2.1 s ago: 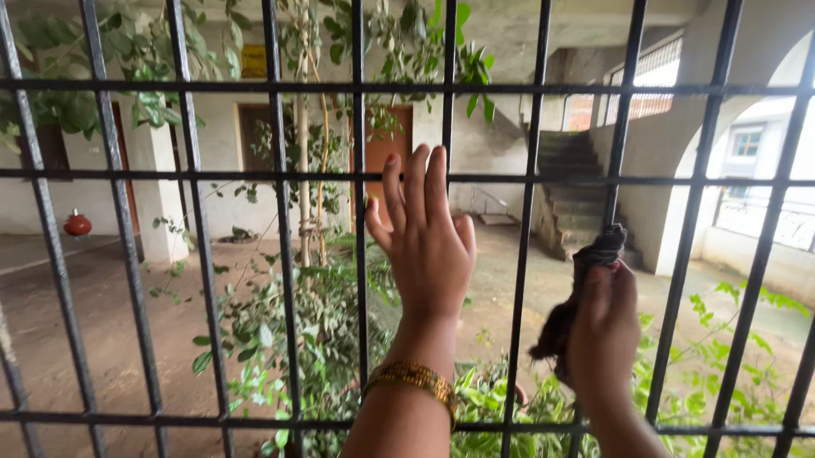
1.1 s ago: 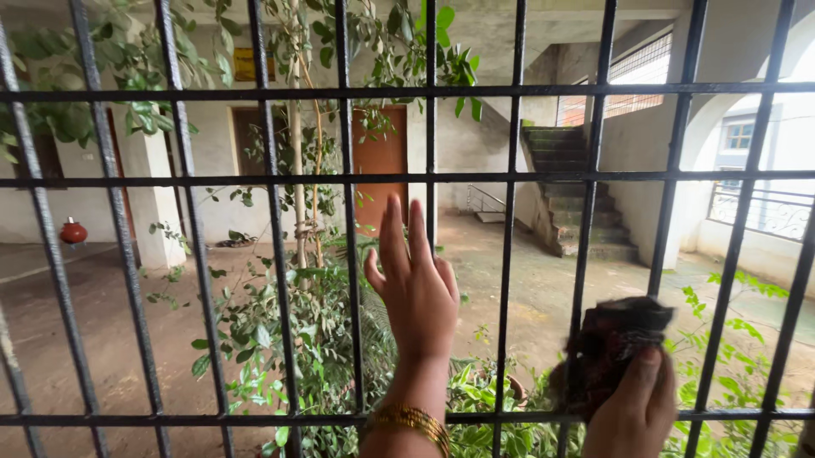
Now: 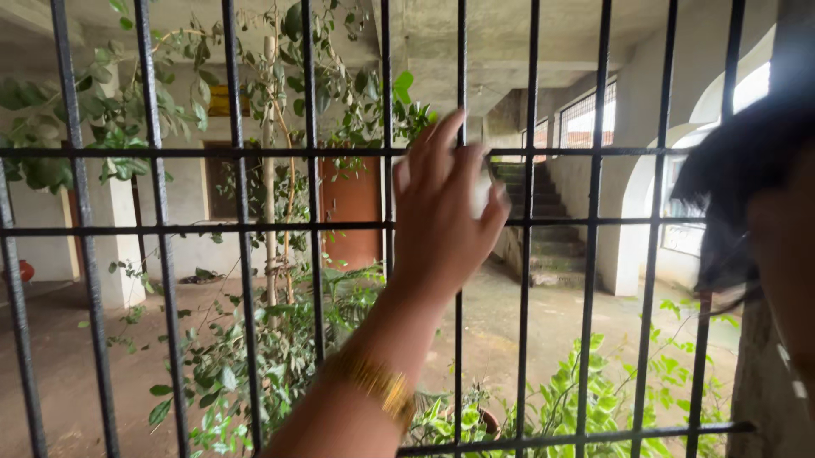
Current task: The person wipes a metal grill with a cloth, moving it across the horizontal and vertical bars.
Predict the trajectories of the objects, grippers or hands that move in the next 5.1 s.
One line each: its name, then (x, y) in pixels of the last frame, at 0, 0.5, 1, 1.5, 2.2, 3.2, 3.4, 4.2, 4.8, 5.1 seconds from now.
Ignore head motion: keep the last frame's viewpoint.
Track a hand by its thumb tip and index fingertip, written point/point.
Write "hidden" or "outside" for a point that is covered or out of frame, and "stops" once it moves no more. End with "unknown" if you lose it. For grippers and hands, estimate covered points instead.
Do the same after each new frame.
dark patterned cloth: (739, 191) (635, 152) (663, 191) (624, 212) (661, 251) (695, 236) (750, 235) (720, 248) (745, 224) (741, 230)
left hand: (492, 189)/(476, 146) (527, 156)/(493, 146) (517, 153)/(491, 143) (513, 154)/(486, 133) (510, 148)/(488, 135) (505, 145)/(485, 136) (506, 144)/(487, 131) (510, 145)/(496, 136) stops
right hand: (685, 131)/(702, 124) (642, 138)/(634, 109) (628, 134)/(640, 141) (602, 170)/(611, 143) (622, 172)/(632, 140) (658, 158)/(665, 134) (676, 163)/(680, 133) (689, 173)/(698, 141) (738, 146)/(712, 123) (726, 160)/(731, 140)

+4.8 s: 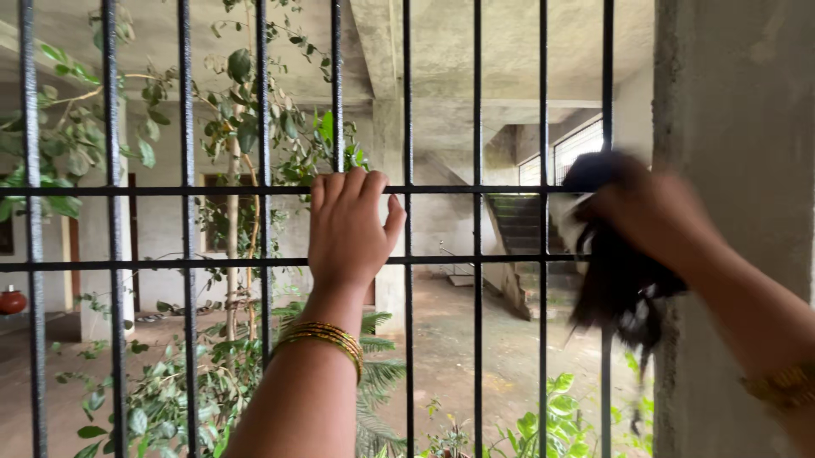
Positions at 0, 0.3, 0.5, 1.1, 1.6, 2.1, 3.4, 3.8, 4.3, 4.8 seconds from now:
dark patterned cloth: (619, 267) (628, 272) (682, 281) (649, 245) (602, 276) (632, 275) (584, 290) (614, 291) (543, 288) (523, 269)
left hand: (393, 197)/(379, 187) (393, 196)/(381, 188) (393, 196)/(380, 189) (393, 196)/(380, 187) (391, 196)/(379, 183) (389, 196)/(376, 186) (387, 204)/(376, 193) (389, 206)/(378, 191) (381, 213)/(377, 198) (384, 215)/(379, 195)
right hand: (605, 195)/(587, 173) (608, 205)/(616, 186) (631, 213)/(633, 198) (630, 181)/(642, 158) (557, 211)/(565, 201) (616, 206)/(627, 182) (566, 220)/(574, 179) (571, 215)/(573, 186) (499, 227)/(512, 190) (510, 227)/(519, 188)

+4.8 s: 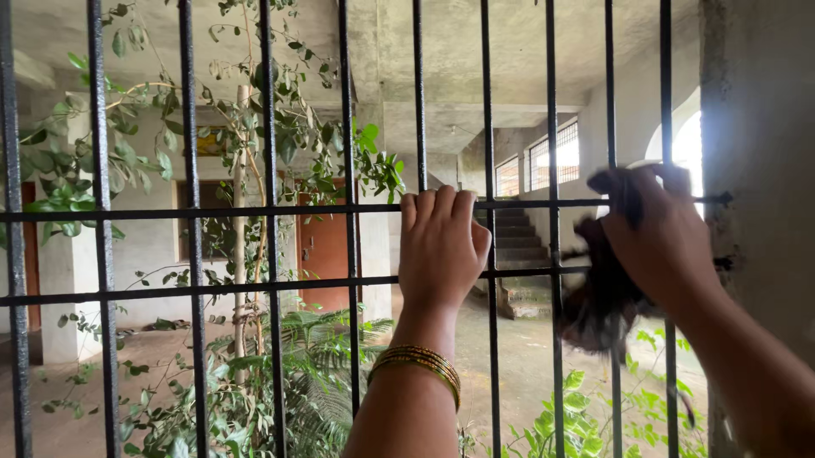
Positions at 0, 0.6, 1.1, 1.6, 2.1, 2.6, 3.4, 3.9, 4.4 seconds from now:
dark patterned cloth: (606, 274) (591, 367) (658, 303) (661, 351) (662, 376) (724, 372) (692, 365) (571, 343) (544, 374)
left hand: (471, 220)/(465, 200) (474, 222)/(466, 209) (478, 232)/(465, 191) (500, 303)/(474, 242) (500, 306)/(470, 260) (497, 311)/(472, 268) (500, 308)/(473, 270) (499, 325)/(476, 260) (401, 330)/(393, 272)
right hand: (593, 233)/(598, 195) (562, 311)/(576, 271) (649, 267)/(667, 230) (626, 304)/(620, 260) (632, 306)/(620, 260) (696, 285)/(697, 259) (681, 282)/(683, 259) (572, 276)/(584, 234) (535, 307)/(539, 271)

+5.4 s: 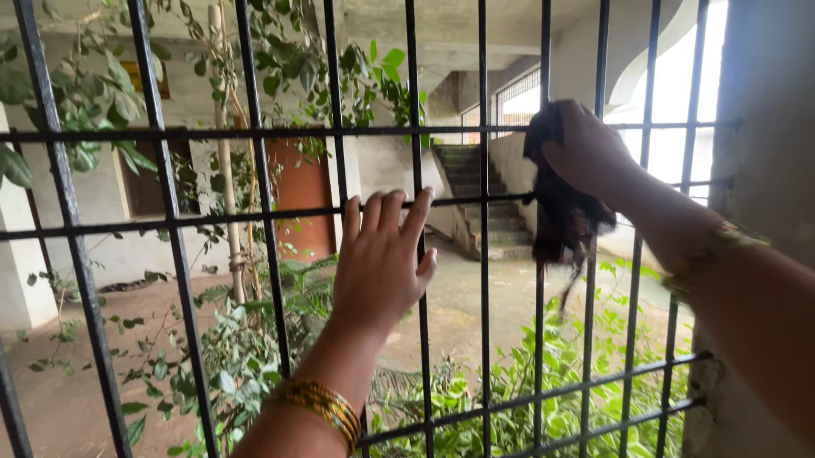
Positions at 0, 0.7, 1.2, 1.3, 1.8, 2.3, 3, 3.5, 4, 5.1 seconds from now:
dark patterned cloth: (564, 204) (547, 173) (557, 212) (529, 228) (520, 214) (556, 296) (508, 306) (528, 262) (490, 304) (453, 228)
left hand: (431, 250)/(424, 189) (431, 250)/(423, 192) (428, 247)/(421, 191) (429, 247)/(423, 190) (431, 249)/(425, 188) (429, 250)/(410, 180) (430, 248)/(413, 180) (425, 258)/(412, 182) (341, 259)/(322, 202) (331, 263)/(313, 206)
right hand: (547, 145)/(552, 116) (534, 128)/(542, 103) (513, 164)/(523, 126) (487, 161)/(507, 124) (500, 153)/(489, 115) (513, 238)/(520, 197) (499, 235)/(512, 193) (518, 189)/(509, 162) (454, 236)/(466, 194) (440, 152)/(450, 112)

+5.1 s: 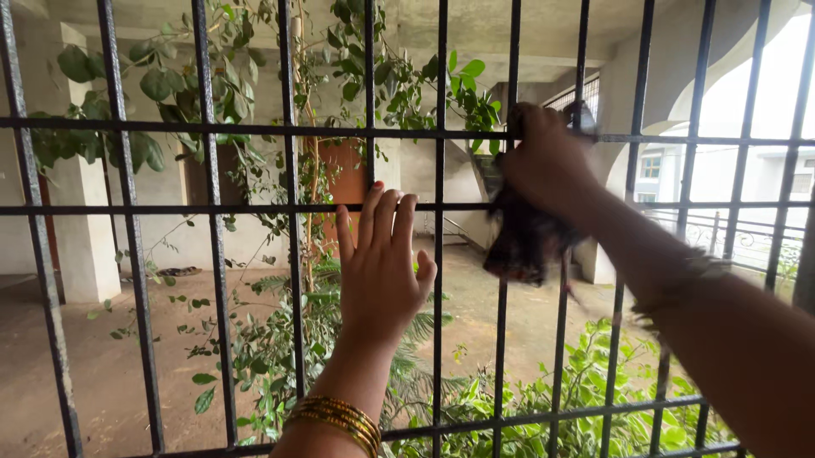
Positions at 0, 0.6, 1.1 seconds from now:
dark patterned cloth: (528, 229) (523, 234) (580, 230)
right hand: (523, 154)/(534, 117) (517, 162)/(528, 125) (543, 157)/(558, 125)

